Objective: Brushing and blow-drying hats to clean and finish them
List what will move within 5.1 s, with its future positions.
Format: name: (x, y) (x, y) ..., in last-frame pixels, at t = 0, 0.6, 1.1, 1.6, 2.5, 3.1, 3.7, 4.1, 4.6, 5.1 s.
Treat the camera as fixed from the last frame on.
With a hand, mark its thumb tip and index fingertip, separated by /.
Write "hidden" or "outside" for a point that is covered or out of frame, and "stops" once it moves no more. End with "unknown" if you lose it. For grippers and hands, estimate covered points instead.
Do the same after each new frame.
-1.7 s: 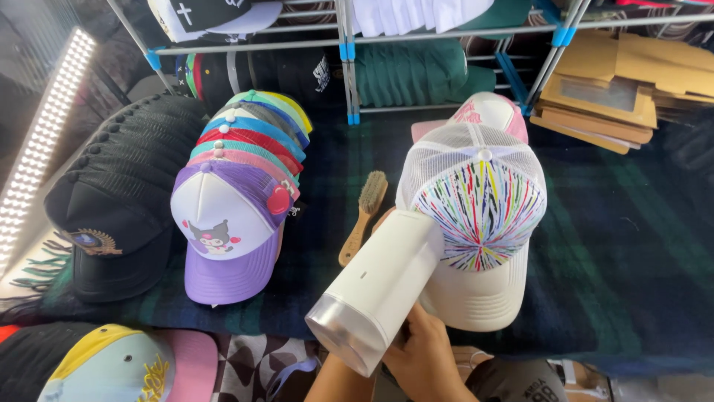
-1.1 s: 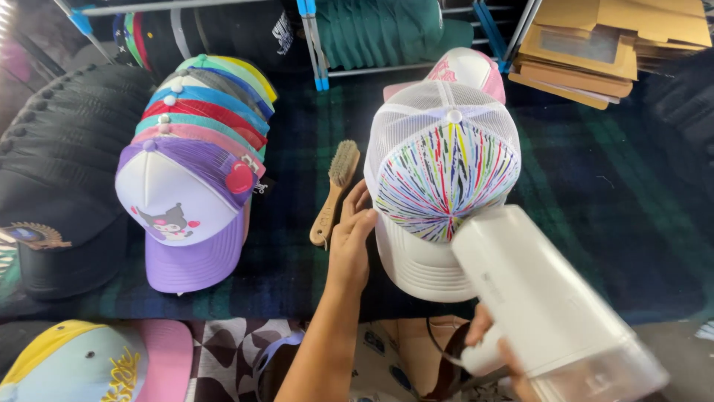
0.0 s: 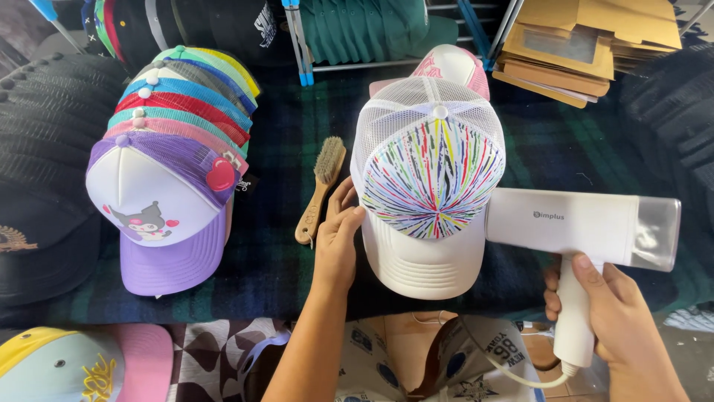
white handheld garment steamer: (578, 229) (577, 245) (575, 262) (565, 280) (517, 287) (424, 257) (585, 271) (609, 210) (611, 118) (373, 66)
white mesh cap with multicolored streaks: (430, 186) (427, 188) (427, 187) (429, 186) (427, 180) (427, 169) (430, 190) (426, 191) (424, 192) (431, 192)
left hand: (361, 211)/(378, 215) (360, 212)/(377, 214) (360, 212)/(377, 211) (360, 212)/(375, 201) (357, 214)/(365, 209) (314, 211)/(354, 189) (349, 207)/(362, 189) (366, 210)/(371, 233) (382, 214)/(373, 219) (392, 226)/(381, 225)
right hand: (579, 255)/(556, 263) (570, 277)/(558, 297) (565, 298)/(554, 323) (555, 326)/(551, 349) (550, 353)/(527, 313) (430, 310)/(433, 253) (587, 305)/(566, 331) (609, 260)/(577, 224) (627, 180)/(631, 183) (407, 120)/(452, 52)

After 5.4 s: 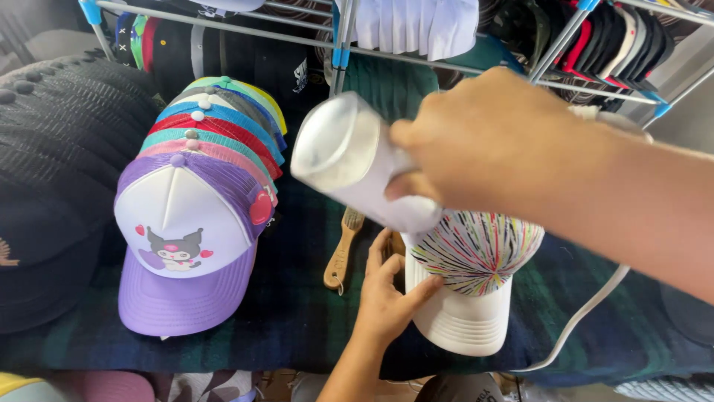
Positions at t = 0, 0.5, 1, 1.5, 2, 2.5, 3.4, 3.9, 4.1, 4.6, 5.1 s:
white handheld garment steamer: (363, 162) (365, 129) (452, 88) (518, 123) (557, 152) (490, 97) (559, 220) (583, 238) (582, 272) (592, 271) (607, 250)
white mesh cap with multicolored streaks: (469, 255) (472, 247) (471, 238) (470, 246) (469, 248) (468, 250) (460, 251) (460, 248) (461, 249) stops
left hand: (437, 280)/(417, 279) (437, 280)/(417, 279) (436, 274)/(423, 269) (436, 275)/(428, 261) (440, 275)/(433, 260) (438, 276)/(431, 259) (433, 278)/(424, 258) (439, 277)/(428, 262) stops
right hand: (390, 192)/(430, 153) (367, 124)/(402, 105) (464, 73)/(517, 82) (541, 116)/(539, 141) (577, 158)/(564, 178) (528, 107)/(530, 91) (572, 234)/(551, 261) (584, 267)/(563, 282) (585, 299)/(565, 313) (590, 298)/(567, 315) (603, 280)/(581, 294)

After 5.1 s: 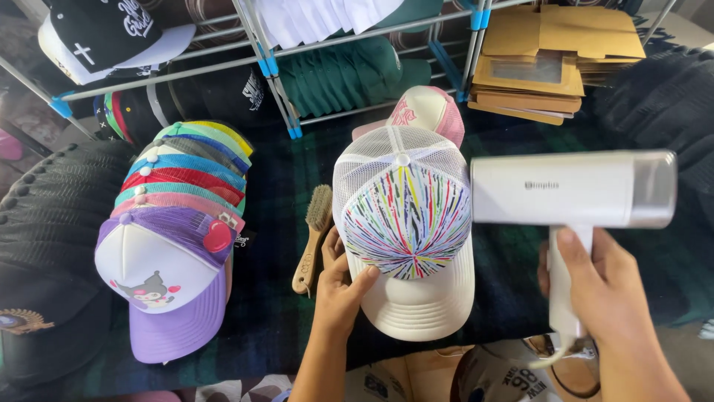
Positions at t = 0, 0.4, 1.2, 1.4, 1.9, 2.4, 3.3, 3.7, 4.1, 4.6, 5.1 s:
white handheld garment steamer: (569, 192) (579, 219) (571, 136) (576, 159) (510, 75) (454, 58) (340, 100) (334, 105) (414, 52) (515, 57) (546, 143)
right hand: (564, 229)/(551, 247) (565, 266)/(542, 276) (563, 199)/(565, 245) (589, 205)/(599, 243) (524, 113)/(557, 117) (471, 97)/(496, 72) (395, 125)/(380, 89) (397, 116)/(374, 88) (460, 80)/(470, 50) (544, 106)/(560, 78) (555, 212)/(574, 175)

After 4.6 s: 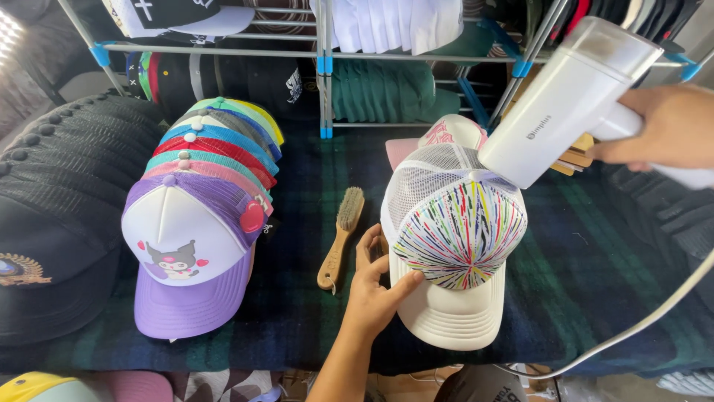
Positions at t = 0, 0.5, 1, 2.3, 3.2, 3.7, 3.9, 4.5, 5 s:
white handheld garment steamer: (567, 106) (599, 185) (411, 186) (580, 172) (595, 298) (598, 280) (600, 278) (587, 309) (594, 283)
white mesh cap with multicolored streaks: (453, 242) (443, 242) (443, 260) (443, 242) (452, 241) (454, 236) stops
left hand: (418, 274)/(416, 260) (415, 273)/(414, 260) (414, 275)/(411, 261) (416, 277)/(413, 260) (395, 262)/(412, 255) stops
right hand: (588, 153)/(601, 133) (603, 246)/(617, 217) (463, 229)/(487, 186) (591, 237)/(602, 171) (555, 329)/(540, 329) (553, 312)/(548, 315) (553, 310)/(551, 312) (536, 334)/(531, 339) (550, 315)/(547, 317)

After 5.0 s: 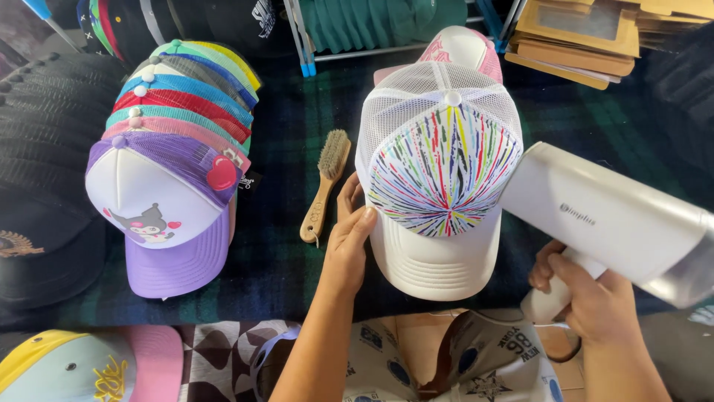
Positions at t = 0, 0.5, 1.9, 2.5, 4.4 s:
white handheld garment steamer: (608, 221) (609, 206) (594, 239) (577, 276) (622, 286)
left hand: (369, 212)/(391, 201) (369, 211)/(392, 204) (369, 213)/(391, 205) (370, 212)/(392, 203) (367, 212)/(369, 185)
right hand: (552, 259)/(549, 261) (579, 253)/(564, 248) (559, 291)/(546, 284) (518, 318)/(511, 311) (534, 344)/(542, 333)

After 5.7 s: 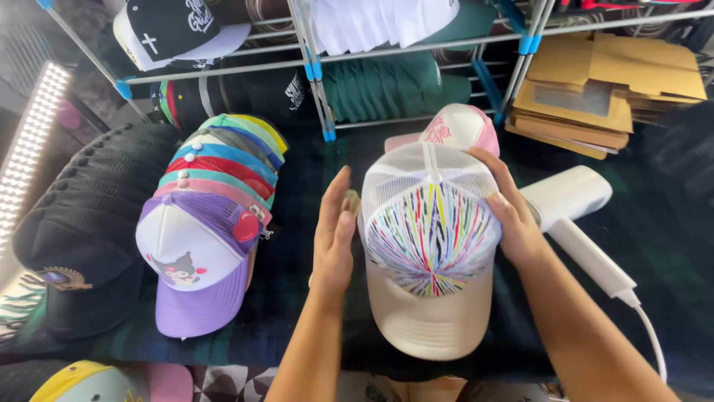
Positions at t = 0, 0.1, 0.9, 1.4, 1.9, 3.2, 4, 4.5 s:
white mesh cap with multicolored streaks: (431, 246) (432, 247) (435, 235) (498, 319) outside (429, 258) stops
left hand: (351, 216)/(345, 179) (362, 211)/(358, 168) (349, 205)/(355, 155) (360, 331)/(377, 226) (373, 398)/(405, 360) (353, 213)/(358, 211) (350, 211)/(348, 202) (358, 194)/(372, 163)
right hand: (496, 193)/(475, 150) (502, 199)/(475, 154) (507, 170)/(479, 139) (665, 253)/(593, 274) (700, 355)/(643, 393) (510, 183)/(494, 215) (475, 217)/(466, 187) (492, 180)/(470, 153)

